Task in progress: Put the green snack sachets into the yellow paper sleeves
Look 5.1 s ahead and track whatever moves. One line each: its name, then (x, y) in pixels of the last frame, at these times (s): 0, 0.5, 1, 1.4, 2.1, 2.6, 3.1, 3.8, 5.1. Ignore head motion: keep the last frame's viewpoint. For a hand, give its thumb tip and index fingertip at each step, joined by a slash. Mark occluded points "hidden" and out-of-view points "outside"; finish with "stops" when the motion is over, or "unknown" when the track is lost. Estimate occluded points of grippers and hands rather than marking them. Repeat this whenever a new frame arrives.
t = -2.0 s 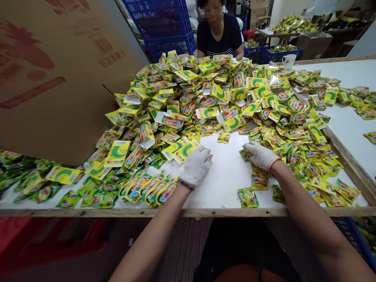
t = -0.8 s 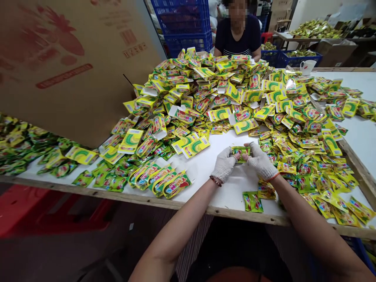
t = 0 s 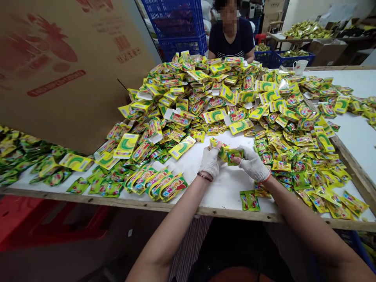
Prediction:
yellow paper sleeve: (217, 146) (223, 158) (223, 163) (228, 167) (229, 165) (230, 164) (207, 175) (199, 176) (199, 176)
yellow paper sleeve: (182, 147) (182, 147) (182, 147) (182, 147) (182, 147) (182, 147) (182, 147) (182, 147) (171, 153)
bunch of green snack sachets: (234, 156) (241, 165) (241, 153) (242, 160) (238, 160) hidden hidden hidden hidden
bunch of green snack sachets: hidden hidden hidden hidden hidden hidden hidden (256, 156) (239, 153)
left hand: (222, 142)/(217, 143) (226, 160)/(223, 147) (226, 167)/(219, 157) (228, 172)/(230, 159) (229, 172)/(230, 155) (229, 170)/(230, 153) (206, 164)/(204, 157) (212, 138)/(208, 138) (204, 149)/(198, 146)
right hand: (233, 157)/(232, 151) (247, 166)/(241, 168) (239, 152)/(242, 151) (241, 160)/(245, 159) (239, 163)/(241, 164) (238, 166)/(233, 166) (261, 150)/(254, 147) (255, 161)/(257, 153) (238, 154)/(240, 151)

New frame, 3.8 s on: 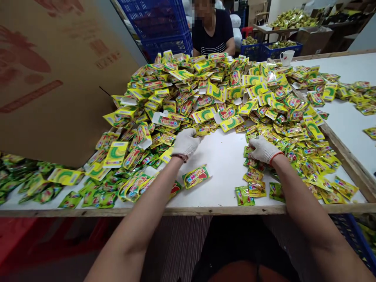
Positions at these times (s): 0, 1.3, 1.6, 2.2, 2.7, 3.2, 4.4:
yellow paper sleeve: (168, 154) (158, 158) (180, 143) (220, 153) (223, 161) (221, 157) (218, 158)
bunch of green snack sachets: (248, 151) (231, 150) (228, 152) (236, 141) (237, 153) (233, 150) hidden
left hand: (203, 138)/(200, 138) (196, 150)/(189, 147) (187, 149)/(185, 146) (223, 161)/(219, 148) (224, 167)/(225, 154) (223, 164)/(221, 151) (224, 167)/(224, 152)
right hand: (248, 156)/(250, 148) (229, 152)/(231, 148) (228, 153)/(227, 150) (235, 140)/(238, 140) (235, 152)/(237, 154) (236, 150)/(241, 154) (231, 163)/(231, 162)

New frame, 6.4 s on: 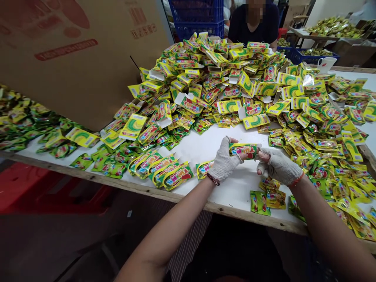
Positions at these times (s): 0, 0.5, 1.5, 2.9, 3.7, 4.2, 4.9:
yellow paper sleeve: (243, 151) (217, 166) hidden (186, 150) stops
yellow paper sleeve: hidden hidden hidden hidden (238, 133) (243, 142) (251, 155)
bunch of green snack sachets: hidden hidden hidden (254, 149) (241, 159) (259, 150) (261, 154)
left hand: (249, 154)/(237, 144) (220, 169)/(213, 152) (215, 134)/(211, 128) (259, 148)/(247, 152) (230, 124)/(228, 124) unknown
right hand: (257, 154)/(251, 153) (260, 146)/(258, 146) (270, 149)/(267, 149) (257, 145)/(262, 145) (251, 159)/(247, 162) (261, 143)/(259, 144) (267, 149)/(268, 154)

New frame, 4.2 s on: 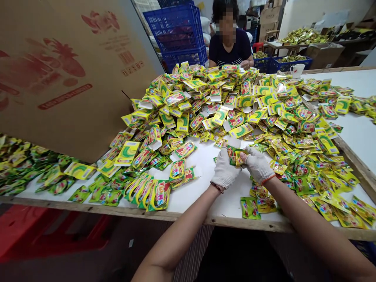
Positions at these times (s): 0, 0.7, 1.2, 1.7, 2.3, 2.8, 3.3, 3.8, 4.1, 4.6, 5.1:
yellow paper sleeve: (225, 154) (234, 165) (236, 168) (236, 164) hidden hidden (199, 190) stops
yellow paper sleeve: hidden hidden (189, 137) (189, 137) (189, 137) (189, 137) (189, 137) (189, 137) (189, 137) (189, 137) (208, 141)
green snack sachet: (216, 160) (216, 160) (216, 160) (216, 160) (216, 160) (227, 164) (218, 157) (208, 149) hidden hidden hidden
bunch of yellow-green snack sachets: hidden hidden hidden hidden (254, 149) (254, 150) (218, 145) (234, 152) (233, 156) (236, 156) (227, 164)
right hand: (240, 152)/(241, 153) (248, 156)/(250, 160) (241, 158)/(242, 162) (242, 165)/(239, 166) (256, 148)/(255, 146) (253, 153)/(256, 146) (220, 150)/(221, 143) (236, 150)/(237, 153) (237, 152)/(242, 156) (233, 156)/(237, 155) (232, 164)/(227, 160)

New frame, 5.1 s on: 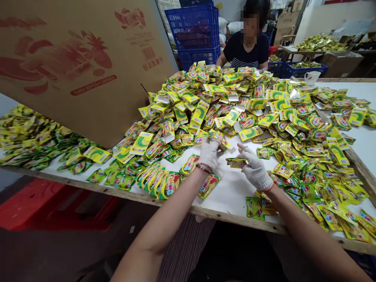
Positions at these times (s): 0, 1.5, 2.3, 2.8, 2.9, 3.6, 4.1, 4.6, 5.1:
yellow paper sleeve: (219, 139) (241, 163) (203, 170) stops
yellow paper sleeve: (199, 147) (199, 147) (199, 147) (199, 147) (199, 147) (199, 147) (209, 147) (222, 148) (238, 156)
bunch of green snack sachets: hidden hidden (264, 153) (262, 153) (259, 151) (248, 155) (250, 156) (248, 156) (255, 151)
left hand: (222, 136)/(217, 136) (239, 168)/(234, 157) (234, 179)/(229, 174) (257, 173)/(255, 172) (266, 184)/(261, 177) (250, 154)/(243, 154) (217, 149)/(220, 147) (220, 149)/(223, 145) (236, 164)/(234, 152)
right hand: (241, 163)/(237, 159) (251, 159)/(253, 164) (262, 177)/(262, 171) (263, 152)/(265, 153) (262, 151)/(264, 152) (252, 155)/(255, 156) (249, 156)/(249, 154) (250, 155)/(247, 149) (256, 149)/(255, 149)

